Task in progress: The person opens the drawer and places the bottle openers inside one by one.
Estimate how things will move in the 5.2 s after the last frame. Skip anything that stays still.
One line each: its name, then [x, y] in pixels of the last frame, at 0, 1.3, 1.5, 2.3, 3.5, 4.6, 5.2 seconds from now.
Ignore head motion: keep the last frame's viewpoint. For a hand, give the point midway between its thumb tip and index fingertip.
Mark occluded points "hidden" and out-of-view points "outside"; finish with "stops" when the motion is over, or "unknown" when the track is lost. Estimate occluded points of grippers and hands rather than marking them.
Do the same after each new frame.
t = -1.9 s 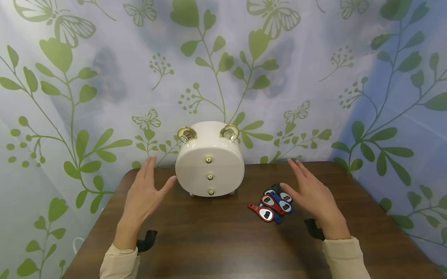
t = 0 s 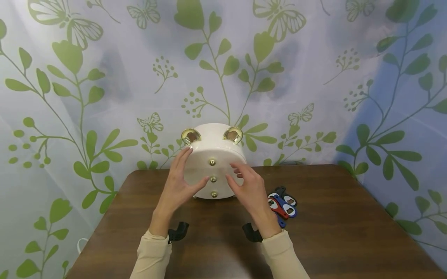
cream top drawer with gold knob: [213, 159] [213, 159] [213, 159] [213, 158] [212, 159] [212, 166] [213, 170]
right hand: [231, 171] [214, 171] [215, 170] [215, 164] [213, 164] [213, 177] [215, 184]

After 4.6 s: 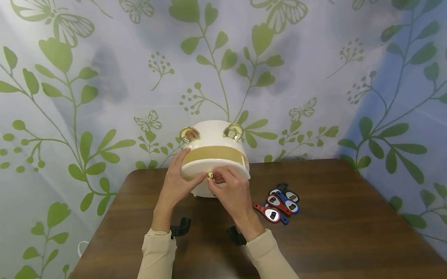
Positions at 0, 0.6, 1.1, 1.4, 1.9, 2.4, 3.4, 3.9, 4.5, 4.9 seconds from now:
right hand: [213, 177] [215, 184] [214, 184] [218, 178] [237, 169] [261, 163] [289, 172] [291, 182] [292, 190] [291, 192]

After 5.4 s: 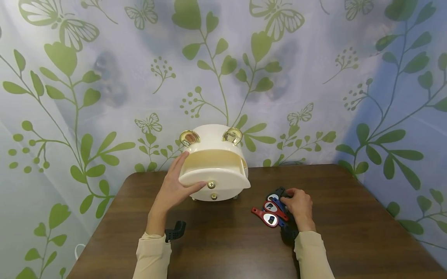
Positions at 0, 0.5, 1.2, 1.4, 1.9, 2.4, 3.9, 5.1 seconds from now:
black bottle opener: [284, 195] [285, 192] [281, 177] [278, 172] [270, 166] [253, 168] [233, 161] hidden
right hand: [289, 196] [288, 192] [285, 176] [281, 171] [272, 165] [257, 167] [239, 162] [232, 161]

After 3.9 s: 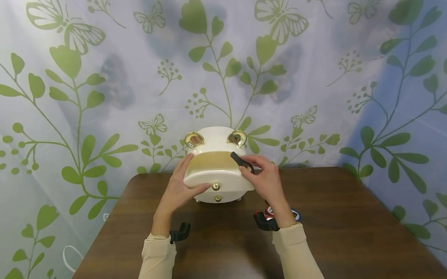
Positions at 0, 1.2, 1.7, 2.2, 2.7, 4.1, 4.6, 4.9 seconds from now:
right hand: [244, 164] [237, 163] [242, 164] [249, 167] [260, 166] [279, 172] [278, 179] [277, 183]

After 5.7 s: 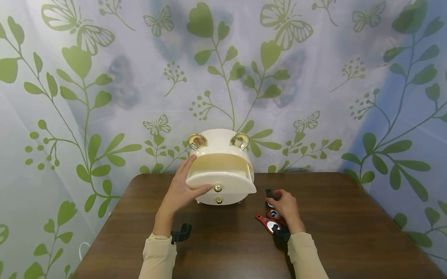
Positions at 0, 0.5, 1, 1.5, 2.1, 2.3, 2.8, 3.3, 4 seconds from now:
black bottle opener: [270, 199] [270, 198] [271, 199] [270, 198] [272, 184] [271, 179] [272, 170] [270, 165] [259, 164]
right hand: [275, 197] [273, 199] [275, 201] [274, 200] [274, 186] [274, 182] [274, 172] [272, 169] [262, 167]

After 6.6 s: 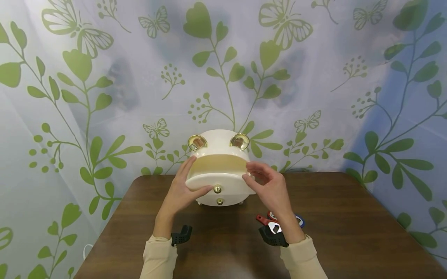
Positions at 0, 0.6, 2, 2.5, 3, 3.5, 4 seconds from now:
right hand: [248, 172] [243, 178] [221, 192] [220, 191] [221, 190] [220, 187] [220, 183]

